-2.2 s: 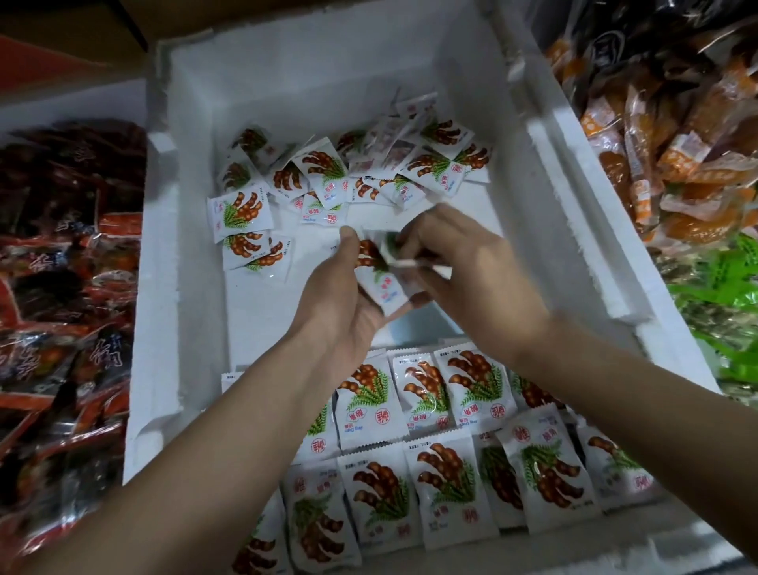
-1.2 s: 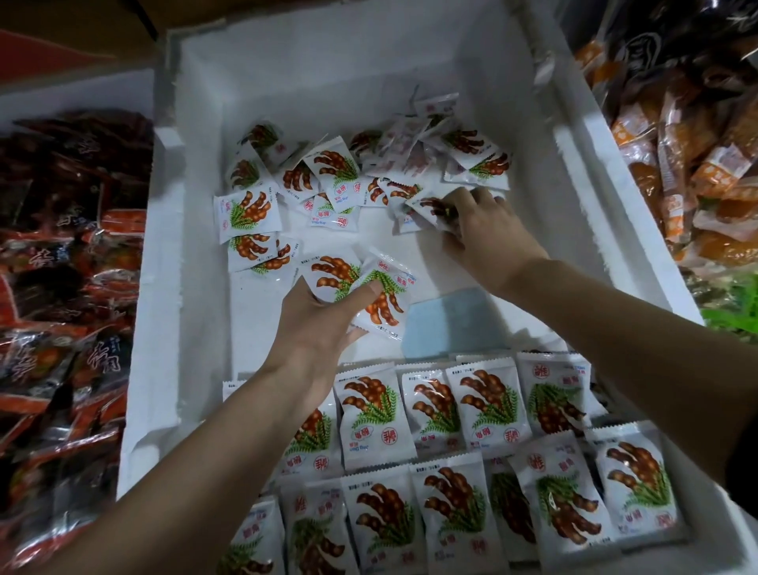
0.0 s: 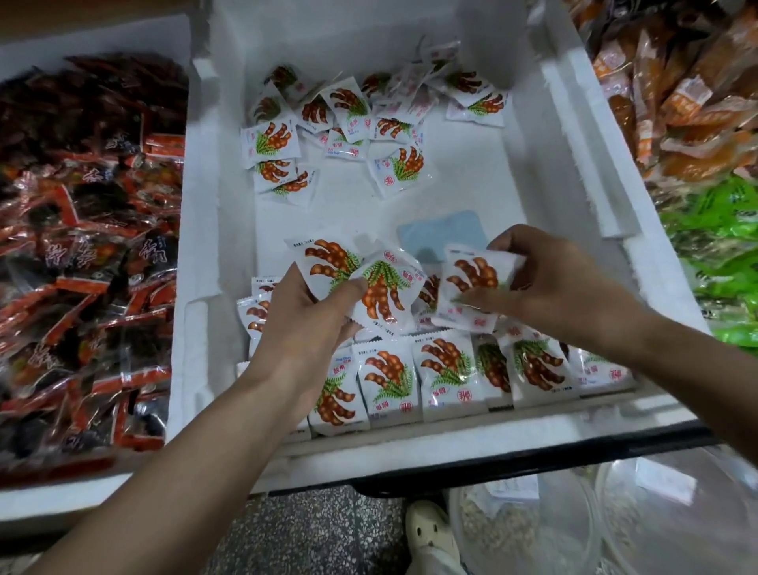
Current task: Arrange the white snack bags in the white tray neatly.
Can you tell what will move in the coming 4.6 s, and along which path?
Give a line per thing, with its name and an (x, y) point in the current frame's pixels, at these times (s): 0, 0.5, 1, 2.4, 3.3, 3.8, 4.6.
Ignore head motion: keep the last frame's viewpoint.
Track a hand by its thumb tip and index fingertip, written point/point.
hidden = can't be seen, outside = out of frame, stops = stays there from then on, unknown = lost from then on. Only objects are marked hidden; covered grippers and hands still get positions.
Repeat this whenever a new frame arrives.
white tamarind snack bag: (326, 263) (353, 275) (339, 295) (357, 358) (339, 354) (354, 381) (359, 385)
white tamarind snack bag: (386, 290) (416, 302) (402, 325) (414, 382) (417, 376) stops
white tamarind snack bag: (474, 287) (479, 372) (482, 376) hidden hidden hidden (480, 369)
left hand: (363, 277)/(362, 266) (392, 292)/(390, 279) (381, 313)/(372, 303) (370, 347)/(384, 336) (355, 355)/(365, 334) (363, 384)/(353, 355) (365, 317)/(353, 288)
right hand: (457, 289)/(477, 259) (458, 338)/(458, 329) (466, 324)/(456, 310) (405, 364)/(395, 342) (422, 348)/(410, 333) (427, 343)/(419, 336) (430, 284)/(420, 261)

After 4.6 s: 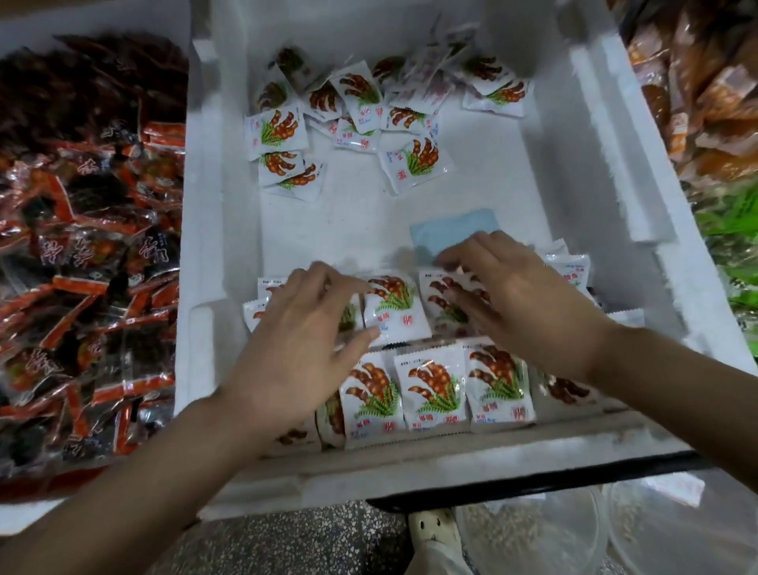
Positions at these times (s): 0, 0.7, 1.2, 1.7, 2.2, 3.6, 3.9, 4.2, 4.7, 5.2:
white tamarind snack bag: (415, 161) (399, 173) (326, 174) (204, 211) (193, 236) (227, 227) (207, 221) (224, 204) (215, 216) (184, 229)
white tamarind snack bag: (282, 167) (285, 166) (305, 182) (325, 199) (325, 199) (329, 205) (299, 181) (283, 223) (260, 228) (234, 235)
white tamarind snack bag: (303, 179) (315, 174) (350, 215) (350, 215) (350, 215) (350, 215) (350, 215) (350, 215) (350, 215) (341, 191)
left hand: (379, 324)/(365, 291) (330, 190)/(294, 146) (306, 140)/(350, 176) (215, 201)/(203, 201) (202, 229)/(189, 227) (234, 216)/(222, 217) (210, 211)/(209, 195) (210, 198)/(231, 198) (265, 228)/(259, 213) (238, 237)/(233, 217)
right hand: (447, 288)/(437, 263) (403, 184)/(395, 149) (344, 170)/(326, 156) (281, 264)/(278, 263) (246, 276)/(258, 282) (324, 221)/(340, 165) (303, 188)/(308, 185) (291, 212)/(272, 197) (358, 218)/(369, 178) (338, 193)/(347, 191)

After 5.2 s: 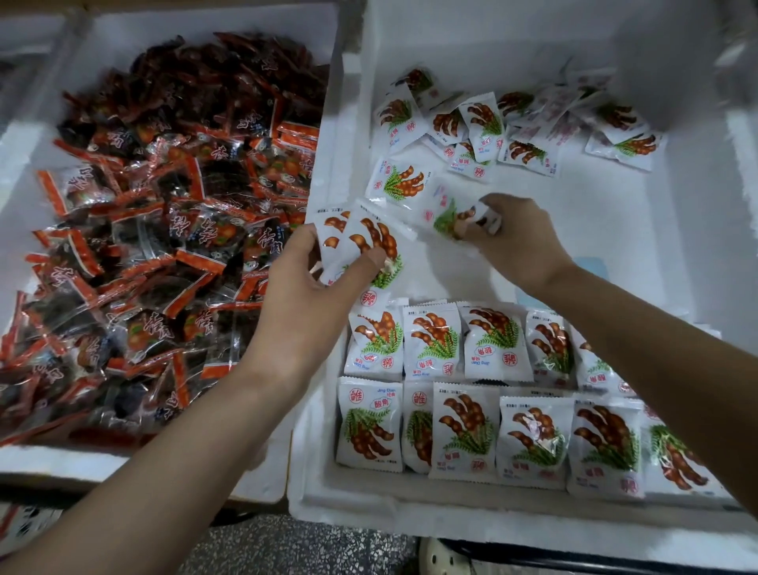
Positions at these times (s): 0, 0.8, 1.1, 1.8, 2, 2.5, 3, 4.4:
white tamarind snack bag: (334, 236) (288, 277) (297, 291) (345, 321) (332, 320) (268, 312) (306, 315) (372, 325)
white tamarind snack bag: (374, 249) (334, 301) (342, 313) (393, 350) (384, 351) (381, 334) (374, 340) (439, 339)
white tamarind snack bag: (462, 218) (395, 425) stops
left hand: (379, 252)/(373, 231) (344, 291)/(333, 267) (354, 304)/(341, 280) (405, 349)/(387, 304) (392, 347)/(370, 305) (276, 295)/(285, 280) (315, 310)/(323, 284) (401, 381)/(396, 316)
right hand: (454, 219)/(463, 219) (369, 404)/(361, 374) (374, 407)/(368, 362) (393, 312)/(386, 289) (383, 347)/(380, 326) (382, 300)/(384, 301) (379, 300)/(379, 303) (435, 317)/(432, 296)

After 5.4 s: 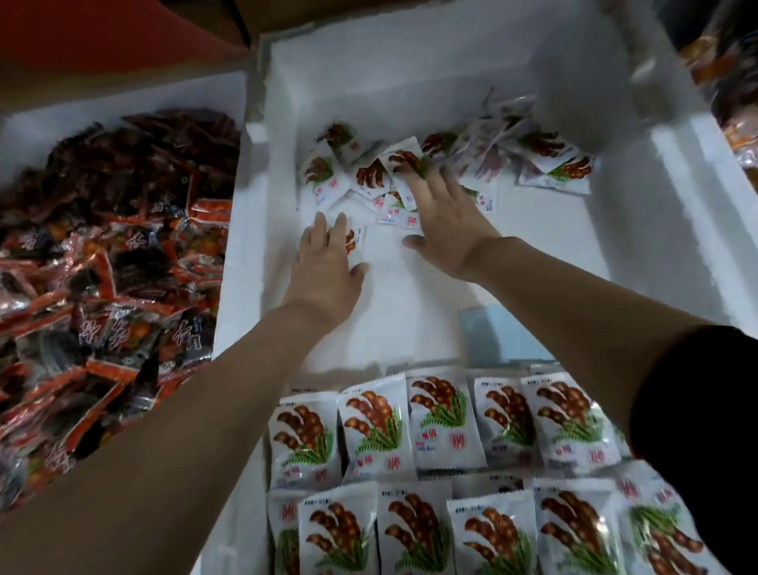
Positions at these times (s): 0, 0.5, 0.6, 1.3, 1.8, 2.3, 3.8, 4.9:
white tamarind snack bag: (346, 241) (363, 281) (365, 290) (437, 305) (563, 375) (558, 365) (624, 405) (620, 427)
white tamarind snack bag: (406, 168) (417, 240) (426, 256) (538, 329) outside (748, 439) outside hidden
white tamarind snack bag: (400, 210) (399, 260) (404, 273) (408, 270) stops
white tamarind snack bag: (371, 175) (370, 222) (371, 236) (374, 247) stops
left hand: (359, 260)/(336, 209) (377, 298)/(358, 257) (374, 300)/(358, 275) (478, 278)/(488, 275) (632, 392)/(651, 362) (595, 365)/(578, 324) (639, 389)/(599, 345) (398, 275)/(372, 227)
right hand: (403, 234)/(407, 158) (415, 268)/(400, 223) (417, 280)/(410, 237) (492, 308)/(503, 287) (686, 439)/(651, 311) (665, 351)/(642, 341) (677, 348)/(648, 316) (454, 284)/(445, 221)

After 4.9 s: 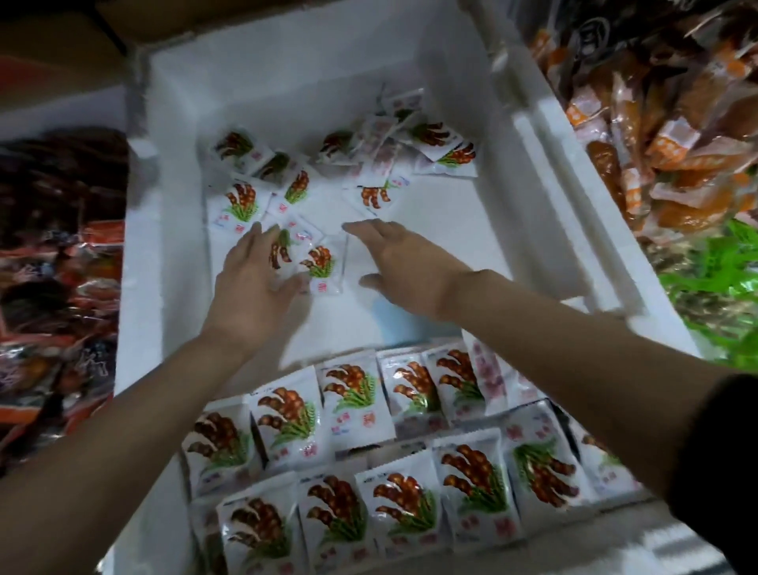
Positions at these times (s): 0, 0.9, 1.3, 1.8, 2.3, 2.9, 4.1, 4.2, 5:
white tamarind snack bag: (320, 263) (409, 268) (440, 374) (440, 384) stops
white tamarind snack bag: (284, 247) (338, 264) (377, 391) (376, 400) (380, 404) stops
white tamarind snack bag: (276, 167) (276, 167) (276, 167) (276, 167) (276, 167) (276, 167) (293, 187) hidden hidden
white tamarind snack bag: (238, 149) (238, 149) (238, 149) (238, 149) (238, 149) (238, 149) (238, 149) (245, 156) (258, 287)
white tamarind snack bag: (294, 190) (294, 190) (294, 190) (294, 190) (294, 190) (294, 190) (294, 190) (294, 190) (337, 261)
white tamarind snack bag: (336, 145) (336, 145) (336, 145) (336, 145) (336, 145) (336, 145) (336, 145) (336, 145) (369, 224)
white tamarind snack bag: (404, 107) (404, 107) (404, 107) (404, 107) (404, 107) (404, 107) (412, 120) (411, 121) (427, 289)
left hand: (308, 274)/(279, 230) (361, 264)/(350, 255) (402, 388)/(386, 368) (384, 381)/(379, 370) (390, 376)/(376, 366) (322, 277)/(320, 246) (320, 186)/(301, 164) (305, 180)/(276, 149) (360, 291)/(350, 241)
right hand: (358, 275)/(343, 216) (398, 232)/(404, 245) (415, 335)/(428, 347) (418, 343)/(407, 340) (412, 347)/(407, 342) (414, 234)/(404, 192) (391, 173)/(395, 115) (385, 172)/(390, 108) (391, 267)/(367, 227)

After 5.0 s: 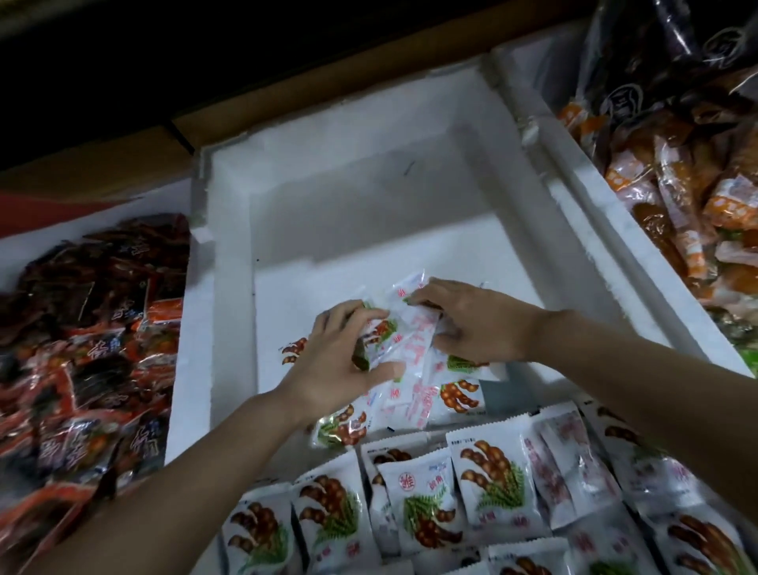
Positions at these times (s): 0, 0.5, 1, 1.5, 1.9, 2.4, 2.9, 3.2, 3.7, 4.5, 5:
white tamarind snack bag: (377, 332) (364, 325) (352, 318) stops
white tamarind snack bag: hidden (423, 301) (408, 320) (414, 500) outside outside (418, 533) (291, 525) (303, 529) (359, 511) (361, 509)
white tamarind snack bag: hidden (372, 334) (307, 346) (289, 445) (315, 487) (386, 465) (454, 429) (427, 464) (410, 503) (431, 488) (428, 501)
left hand: (401, 363)/(390, 311) (381, 333)/(380, 322) (315, 341)/(291, 334) (302, 436)/(271, 450) (324, 485)/(299, 494) (333, 528)/(335, 498) (397, 503)/(396, 517) (271, 460)/(251, 508) (277, 468)/(265, 518) (343, 459)/(345, 456) (342, 456)/(341, 429)
right hand: (432, 337)/(406, 296) (421, 303)/(432, 276) (419, 289)/(417, 273) (405, 451)/(399, 429) (393, 437)/(389, 436) (392, 416)/(377, 414) (441, 398)/(438, 391) (396, 448)/(395, 430) (375, 486)/(365, 464) (404, 465)/(379, 430) (403, 478)/(395, 421)

